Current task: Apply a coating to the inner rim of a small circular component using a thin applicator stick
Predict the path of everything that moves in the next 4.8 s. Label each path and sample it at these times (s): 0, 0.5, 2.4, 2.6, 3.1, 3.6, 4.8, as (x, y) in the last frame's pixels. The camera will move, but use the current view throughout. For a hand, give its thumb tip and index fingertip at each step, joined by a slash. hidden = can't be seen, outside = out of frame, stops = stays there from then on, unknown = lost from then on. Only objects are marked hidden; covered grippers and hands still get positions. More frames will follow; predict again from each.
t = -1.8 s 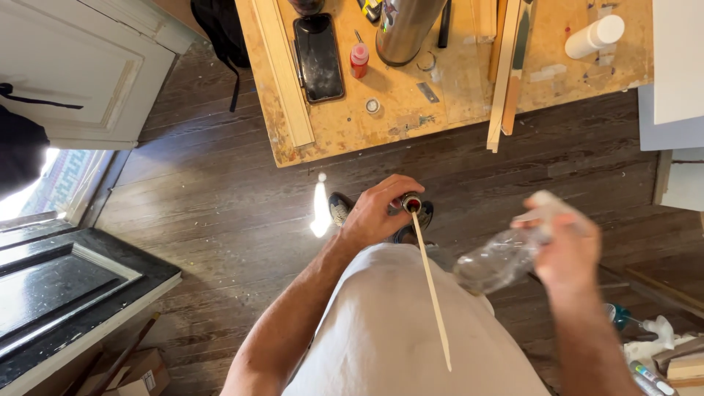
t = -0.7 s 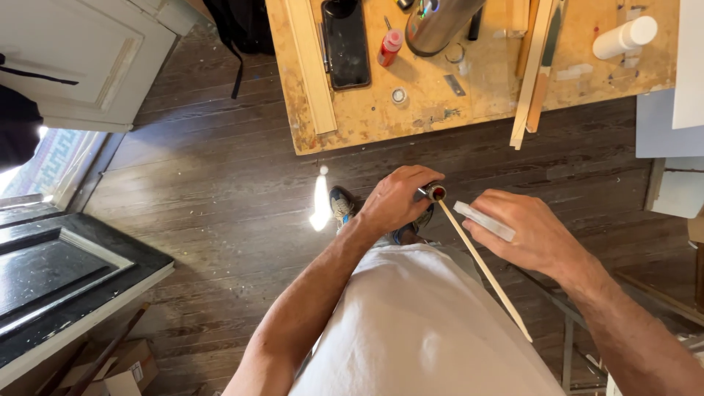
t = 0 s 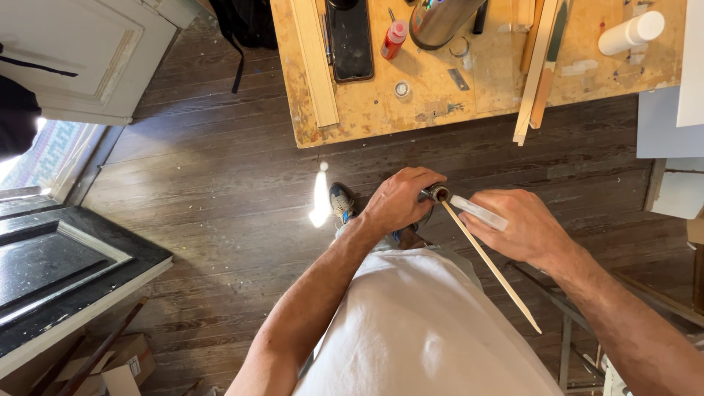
small dark glass bottle: (436, 194) (424, 187) (329, 202) (320, 202) (324, 191) (428, 129) (456, 112)
long thin wooden stick: (492, 266) (465, 240) (360, 252) (352, 255) (354, 252) (468, 176) (531, 105)
clear plastic spray bottle: (484, 217) (470, 208) (223, 93) (217, 87) (265, 82) (270, 75) (270, 75)
left hand: (430, 201)/(444, 179) (421, 195)/(432, 176) (328, 210)/(335, 185) (320, 209)/(325, 184) (323, 199)/(331, 174) (426, 140)/(436, 113) (450, 123)/(455, 94)
right hand: (466, 222)/(474, 219) (451, 212)/(461, 214) (161, 83)/(204, 29) (209, 97)/(230, 53) (255, 100)/(282, 56) (440, 170)/(436, 148) (480, 98)/(475, 107)

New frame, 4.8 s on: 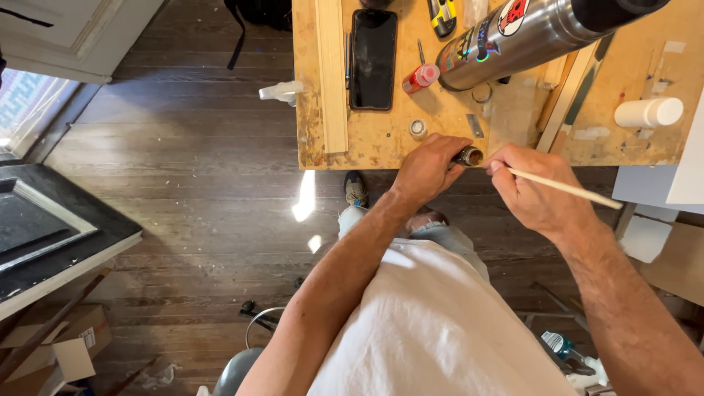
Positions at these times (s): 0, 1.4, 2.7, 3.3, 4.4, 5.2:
long thin wooden stick: (550, 183) (552, 178) (589, 177) (550, 180) (559, 177) (516, 178)

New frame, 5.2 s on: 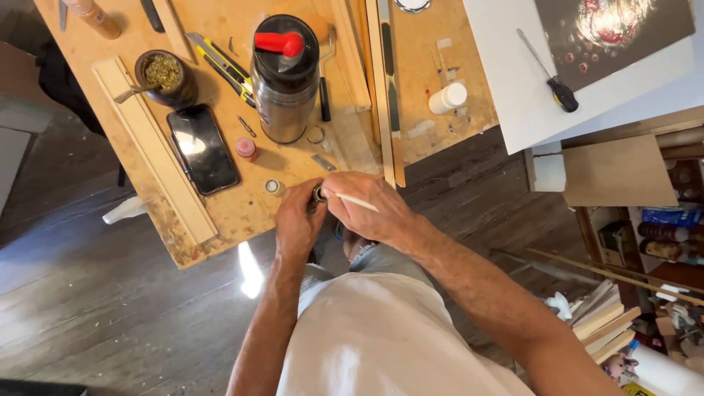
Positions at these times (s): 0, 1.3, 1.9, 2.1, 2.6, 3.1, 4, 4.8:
long thin wooden stick: (352, 200) (384, 181) (384, 190) (380, 191) (383, 190) (374, 163) (384, 179) (387, 178)

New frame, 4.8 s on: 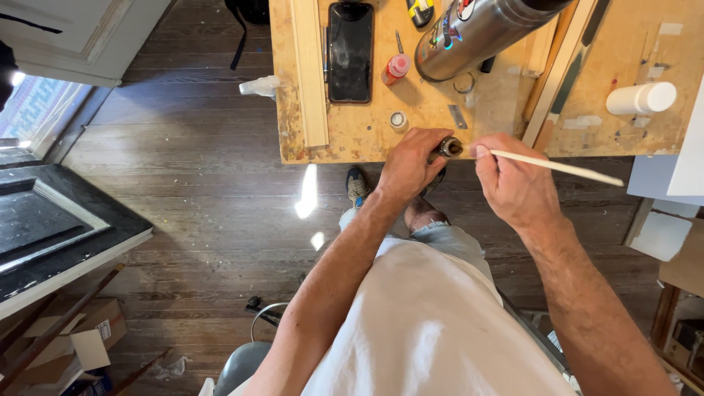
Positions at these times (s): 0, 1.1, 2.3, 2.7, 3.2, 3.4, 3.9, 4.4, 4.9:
small dark glass bottle: (448, 147) (485, 155) outside outside outside stops
long thin wooden stick: (541, 163) (636, 181) outside outside outside outside outside outside outside
left hand: (442, 159)/(451, 135) (477, 164)/(490, 136) outside outside outside outside outside outside outside
right hand: (477, 149)/(470, 152) (595, 167)/(577, 169) outside outside outside outside outside outside outside

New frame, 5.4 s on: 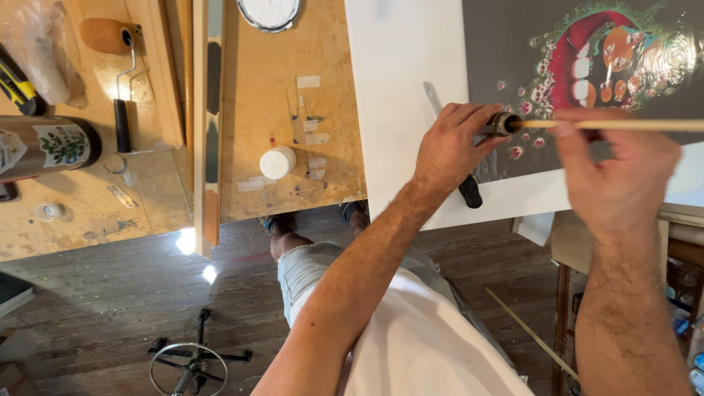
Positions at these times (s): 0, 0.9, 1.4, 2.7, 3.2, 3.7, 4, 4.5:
small dark glass bottle: (502, 124) (140, 224) (135, 208) (133, 209) (127, 206) (128, 206) (131, 204) (126, 208)
long thin wooden stick: (611, 124) (128, 272) (123, 247) (107, 221) (97, 220) (89, 223) (109, 231) (74, 250)
left hand: (503, 139)/(499, 108) (153, 231)/(121, 212) (142, 216)/(124, 195) (143, 214)/(117, 195) (138, 212)/(110, 193) (135, 213)/(112, 194) (139, 213)/(113, 193) (135, 215)/(104, 194)
right hand: (563, 121)/(562, 111) (75, 264)/(83, 262) (83, 230)/(94, 231) (71, 226)/(90, 226) (62, 228)/(78, 227) (55, 227)/(71, 228) (74, 231)/(83, 230) (57, 243)/(66, 242)

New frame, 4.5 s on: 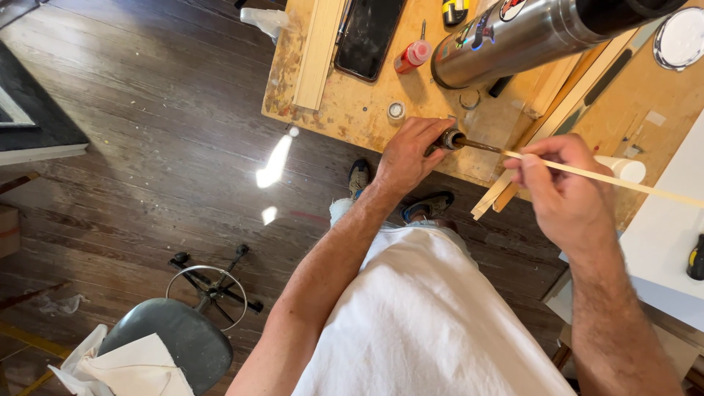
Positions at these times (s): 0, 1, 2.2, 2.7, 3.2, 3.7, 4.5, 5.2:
long thin wooden stick: (581, 173) (549, 193) (557, 147) (551, 156) (555, 148) (545, 167) (557, 163) (572, 145)
right hand: (525, 155)/(523, 156) (481, 153)/(471, 154) (477, 143)/(471, 147) (473, 142)/(466, 146) (476, 139)/(470, 144) (478, 139)/(471, 141) (475, 145)/(468, 150) (481, 140)/(474, 145)

